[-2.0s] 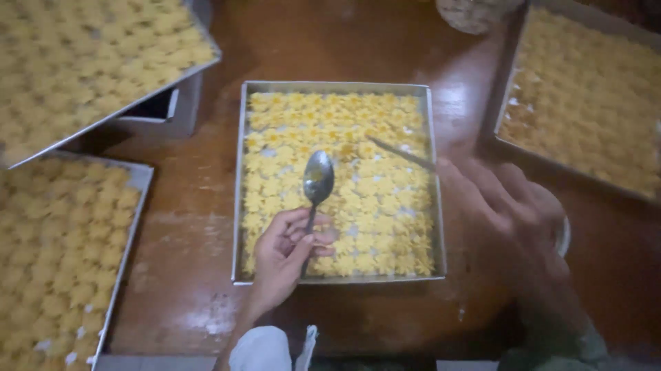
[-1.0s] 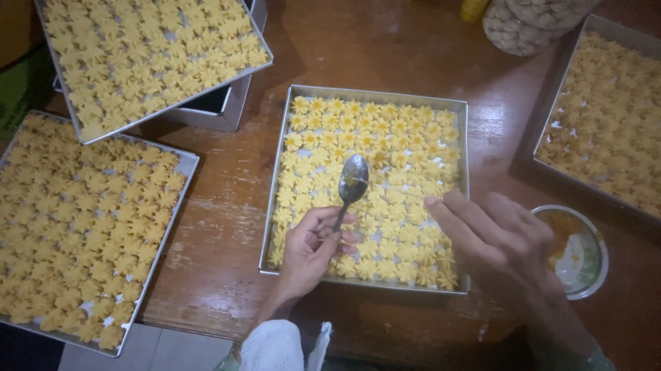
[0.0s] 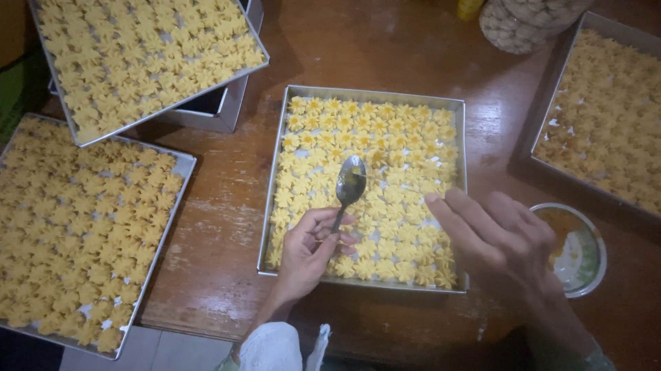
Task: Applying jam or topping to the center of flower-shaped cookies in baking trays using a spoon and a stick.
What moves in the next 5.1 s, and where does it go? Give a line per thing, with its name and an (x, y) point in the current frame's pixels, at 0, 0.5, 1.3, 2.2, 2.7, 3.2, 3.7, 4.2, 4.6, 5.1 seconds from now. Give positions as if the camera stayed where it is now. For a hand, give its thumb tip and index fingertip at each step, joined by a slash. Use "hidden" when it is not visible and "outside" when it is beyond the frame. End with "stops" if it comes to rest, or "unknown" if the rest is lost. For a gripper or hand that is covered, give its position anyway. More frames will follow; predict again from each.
small knife: (405, 192) (406, 188) (433, 173) (470, 185) (466, 182) (470, 184) (469, 180) (471, 184) (476, 169) (437, 170)
right hand: (448, 199)/(430, 199) (441, 204)/(431, 198) (465, 211)/(454, 180) (511, 210)/(491, 190) (501, 209)/(482, 187) (507, 198)/(499, 199) (494, 202)/(491, 190) (498, 212)/(488, 188) (510, 190)/(493, 171) (470, 201)/(465, 169)

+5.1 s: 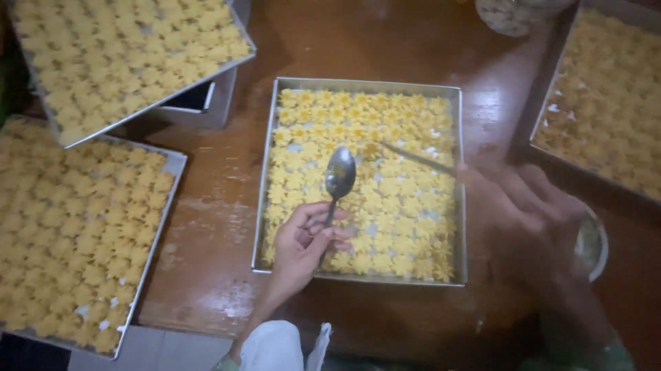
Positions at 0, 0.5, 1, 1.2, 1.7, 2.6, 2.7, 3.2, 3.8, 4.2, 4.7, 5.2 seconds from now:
metal spoon: (335, 199) (336, 200) (339, 201) (339, 200) (340, 201) (345, 203) (344, 203) (344, 203) (348, 206) (292, 201) (258, 204) (256, 205)
small knife: (434, 165) (397, 201) (402, 186) (399, 189) (404, 185) (402, 188) (403, 185) (408, 182) (416, 168) (391, 170) (346, 157) (320, 155)
left hand: (333, 228)/(333, 209) (336, 226)/(337, 209) (336, 229)/(339, 210) (334, 227)/(339, 208) (336, 227)/(339, 209) (342, 229)/(346, 211) (341, 228)/(345, 211) (339, 229)/(343, 211) (341, 231)/(349, 217) (296, 231)/(294, 209) (267, 231)/(263, 209) (263, 233)/(257, 209)
right hand: (468, 196)/(462, 163) (444, 216)/(424, 208) (441, 193)/(427, 189) (456, 198)/(427, 197) (440, 196)/(428, 194) (444, 195)/(425, 193) (450, 193)/(429, 190) (440, 191)/(430, 190) (447, 178)/(438, 178) (439, 171)/(412, 175) (398, 155)/(371, 160) (363, 167)/(344, 158)

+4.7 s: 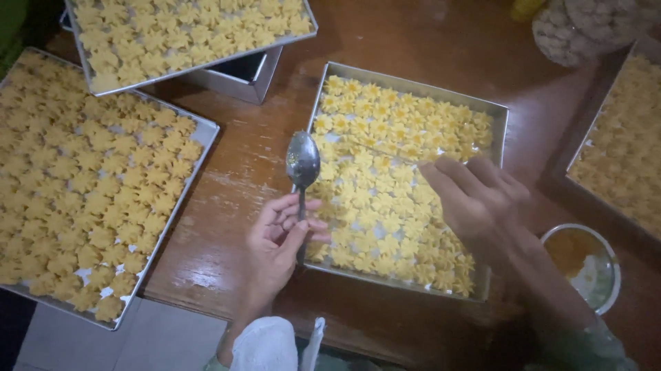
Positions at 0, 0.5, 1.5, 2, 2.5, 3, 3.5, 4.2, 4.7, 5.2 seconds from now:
metal spoon: (302, 192) (297, 192) (298, 192) (299, 192) (299, 192) (300, 191) (299, 191) (301, 190) (348, 194) (374, 199)
small knife: (401, 158) (367, 150) (346, 152) (346, 152) (348, 150) (349, 149) (350, 150) (376, 154) (413, 200) (425, 198)
left hand: (306, 221)/(305, 197) (301, 223)/(297, 196) (301, 223)/(298, 195) (302, 222)/(299, 195) (302, 222)/(298, 195) (303, 222)/(298, 195) (303, 222)/(300, 195) (303, 220)/(299, 192) (340, 222)/(343, 199) (362, 224)/(371, 207)
right hand: (456, 165)/(429, 165) (410, 171)/(392, 158) (378, 163)/(367, 162) (379, 162)/(368, 158) (377, 162)/(370, 163) (376, 161)/(371, 159) (381, 163)/(372, 162) (417, 184)/(405, 168) (466, 231)/(442, 216) (476, 236)/(455, 216)

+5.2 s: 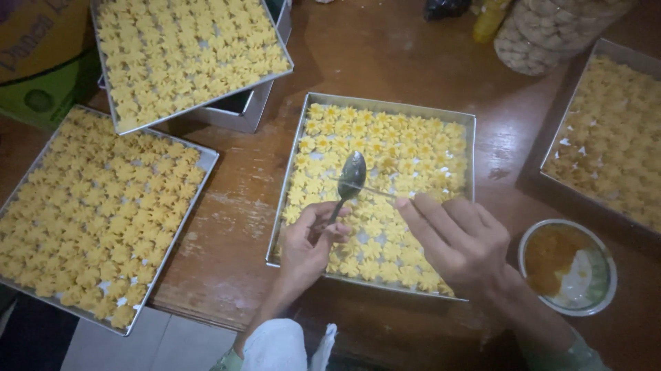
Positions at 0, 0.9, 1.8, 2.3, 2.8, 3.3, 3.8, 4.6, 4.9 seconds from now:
metal spoon: (343, 200) (343, 208) (318, 201) (340, 210) (308, 197) (317, 200) (322, 203) (329, 208) (323, 207)
small knife: (378, 192) (394, 165) (376, 187) (376, 177) (384, 176) (374, 187) (383, 176) (381, 189) (381, 188)
left hand: (335, 224)/(340, 207) (337, 233)/(340, 210) (317, 230)/(318, 203) (337, 243)/(342, 215) (310, 225)/(308, 198) (317, 224)/(317, 201) (321, 227)/(322, 204) (327, 236)/(331, 211) (321, 239)/(324, 212)
right hand: (426, 222)/(406, 205) (433, 190)/(418, 181) (404, 203)/(388, 187) (401, 196)/(387, 187) (419, 204)/(406, 190) (422, 210)/(401, 197) (428, 200)/(411, 188) (411, 204)/(396, 193) (418, 209)/(398, 186)

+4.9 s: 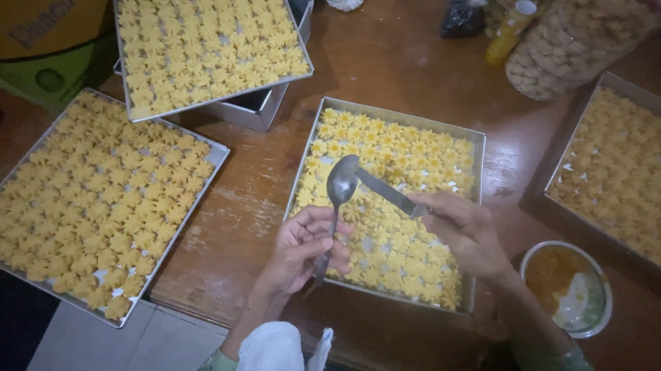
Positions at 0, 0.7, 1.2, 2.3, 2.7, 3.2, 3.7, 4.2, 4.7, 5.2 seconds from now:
metal spoon: (336, 210) (330, 205) (333, 210) (296, 201) (298, 202) (298, 201) (297, 201) (299, 201) (311, 205) (341, 231)
small knife: (396, 197) (395, 192) (401, 184) (364, 180) (357, 177) (354, 177) (359, 177) (392, 185) (461, 217) (627, 326)
left hand: (332, 242)/(336, 216) (330, 232)/(332, 205) (331, 236)/(334, 212) (297, 226)/(296, 203) (298, 226)/(298, 204) (297, 226)/(298, 204) (298, 226)/(299, 204) (299, 225)/(299, 202) (311, 232)/(309, 212) (338, 257)/(338, 236)
right hand: (431, 220)/(413, 196) (438, 217)/(421, 208) (442, 209)/(423, 198) (404, 196)/(383, 182) (394, 189)/(373, 180) (391, 193)/(371, 182) (398, 197)/(376, 185) (424, 199)/(409, 177) (475, 257)/(482, 226) (638, 359)/(642, 344)

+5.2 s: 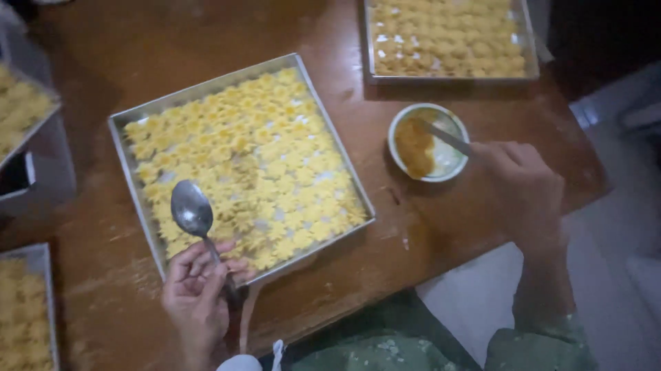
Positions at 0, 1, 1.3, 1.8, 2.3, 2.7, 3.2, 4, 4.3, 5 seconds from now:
metal spoon: (207, 241) (260, 235) (262, 234) (262, 237) (262, 236) (262, 235) (264, 236) (270, 233) (304, 225) (275, 239)
small knife: (458, 144) (460, 158) (448, 171) (455, 156) (453, 161) (441, 163) (438, 157) (451, 138) (460, 143) (296, 193)
left hand: (222, 266)/(209, 248) (268, 261)/(261, 242) (271, 259)/(262, 241) (271, 261)/(264, 242) (269, 262)/(262, 243) (270, 263)/(262, 242) (271, 263)/(263, 240) (276, 261)/(270, 237) (306, 256)/(305, 232) (278, 265)/(279, 232)
right hand: (476, 163)/(471, 151) (475, 178)/(473, 166) (476, 183)/(467, 178) (474, 171)/(471, 160) (479, 176)/(461, 162) (458, 170)/(444, 163) (459, 170)/(442, 157) (477, 165)/(461, 146) (476, 158)/(470, 138) (332, 196)/(313, 196)

